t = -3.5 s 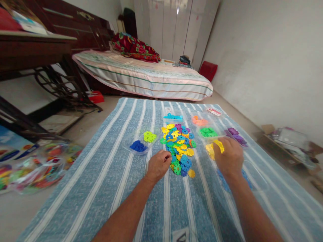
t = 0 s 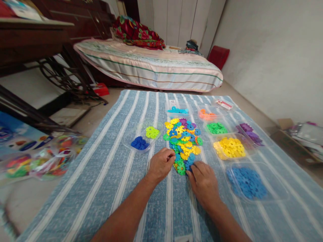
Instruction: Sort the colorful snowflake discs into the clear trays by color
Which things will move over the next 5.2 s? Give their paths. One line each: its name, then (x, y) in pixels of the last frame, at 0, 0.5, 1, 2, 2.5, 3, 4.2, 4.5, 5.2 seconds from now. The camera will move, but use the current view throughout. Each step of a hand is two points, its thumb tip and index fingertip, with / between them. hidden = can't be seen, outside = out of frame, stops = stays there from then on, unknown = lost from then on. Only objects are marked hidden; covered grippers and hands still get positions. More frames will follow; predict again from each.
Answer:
blue snowflake disc: (189, 166) (207, 168) hidden hidden hidden hidden hidden hidden hidden
turquoise snowflake disc: (192, 158) (192, 158) (192, 158) (189, 132) hidden hidden hidden hidden hidden
left hand: (173, 158)/(175, 159) (173, 157)/(175, 158) (173, 157)/(175, 158) (172, 158)/(174, 160) (172, 158)/(174, 162) (173, 157)/(175, 160) (176, 160)/(178, 158) (187, 174)/(188, 177) (144, 140)/(139, 145)
right hand: (190, 171)/(190, 168) (215, 175)/(212, 172) (200, 170)/(199, 165) (190, 136)/(190, 142) (185, 111)/(187, 117) (189, 168)/(188, 165) (190, 169)/(194, 172) (189, 173)/(191, 177) (196, 167)/(195, 165)

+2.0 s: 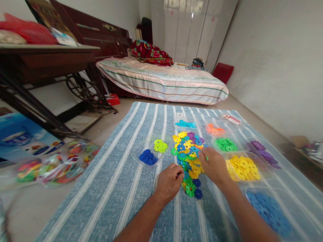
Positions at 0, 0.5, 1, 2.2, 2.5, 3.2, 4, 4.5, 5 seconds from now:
dark blue snowflake discs: (198, 194) (198, 194) (198, 191) (201, 187) hidden hidden hidden hidden hidden
green snowflake disc: (190, 188) (190, 188) (190, 188) (190, 188) (190, 188) (190, 188) (191, 184) (193, 181) hidden
left hand: (181, 175)/(183, 177) (181, 175)/(184, 179) (182, 174)/(184, 176) (187, 177)/(188, 175) (198, 195)/(199, 199) (154, 154)/(150, 158) (189, 189)/(188, 187) (190, 180)/(191, 181) unknown
right hand: (200, 152)/(201, 158) (195, 126)/(196, 131) (200, 188)/(199, 184) (201, 189)/(205, 193) (200, 194)/(203, 199) (208, 187)/(206, 185) (208, 183)/(205, 184) stops

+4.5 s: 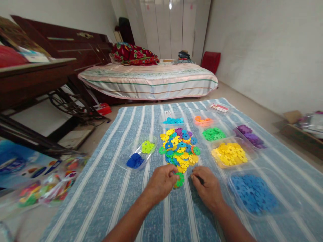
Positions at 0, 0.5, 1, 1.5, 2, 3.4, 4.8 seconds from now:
turquoise snowflake disc: hidden (173, 172) (174, 170) (175, 164) (170, 117) hidden hidden
yellow snowflake disc: hidden (176, 183) (176, 183) (176, 183) (176, 183) (179, 188) (187, 175)

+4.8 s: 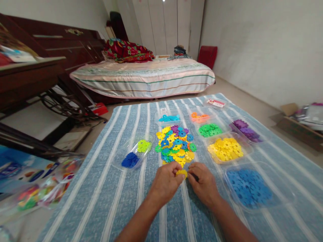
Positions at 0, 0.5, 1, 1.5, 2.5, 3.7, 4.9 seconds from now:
left hand: (184, 176)/(184, 175) (194, 149)/(195, 151) (169, 179)/(167, 180) (172, 183)/(171, 180) (172, 183)/(174, 182) (177, 181)/(177, 182) (174, 176)/(176, 178)
right hand: (190, 174)/(187, 175) (190, 174)/(188, 176) (190, 174)/(188, 176) (190, 174)/(188, 177) (189, 176)/(187, 178) (186, 179)/(185, 184) (185, 181)/(181, 179)

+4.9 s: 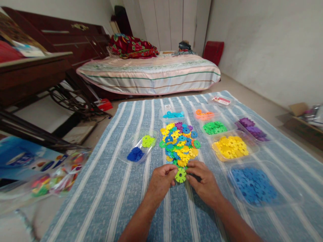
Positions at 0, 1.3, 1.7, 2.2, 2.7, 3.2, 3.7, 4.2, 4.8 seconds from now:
lime green snowflake disc: (181, 175) (179, 171) (172, 163) (147, 140) hidden hidden hidden hidden hidden
yellow snowflake disc: (169, 159) (169, 159) (169, 159) (169, 159) (169, 159) (169, 159) (168, 159) (179, 160) (206, 153)
left hand: (177, 171)/(180, 172) (175, 168)/(175, 165) (168, 161)/(168, 158) (141, 138)/(145, 138) (172, 160)/(171, 164) (181, 166)/(180, 166) (181, 168)/(181, 171) (178, 159)/(177, 169) (205, 150)/(204, 158)

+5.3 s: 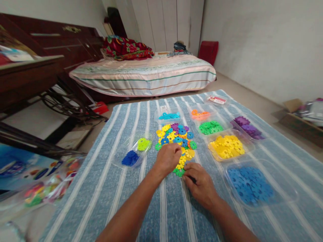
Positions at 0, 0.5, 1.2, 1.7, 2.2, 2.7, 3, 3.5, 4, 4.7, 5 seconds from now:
left hand: (181, 151)/(182, 156) (181, 165)/(179, 160) (179, 167)/(180, 165) (172, 155)/(174, 162) (193, 142)/(196, 142) (181, 157)/(184, 150) (182, 157)/(183, 155) (182, 152)/(183, 155) (185, 150)/(187, 155) (194, 152)/(191, 151) (194, 156)/(191, 152)

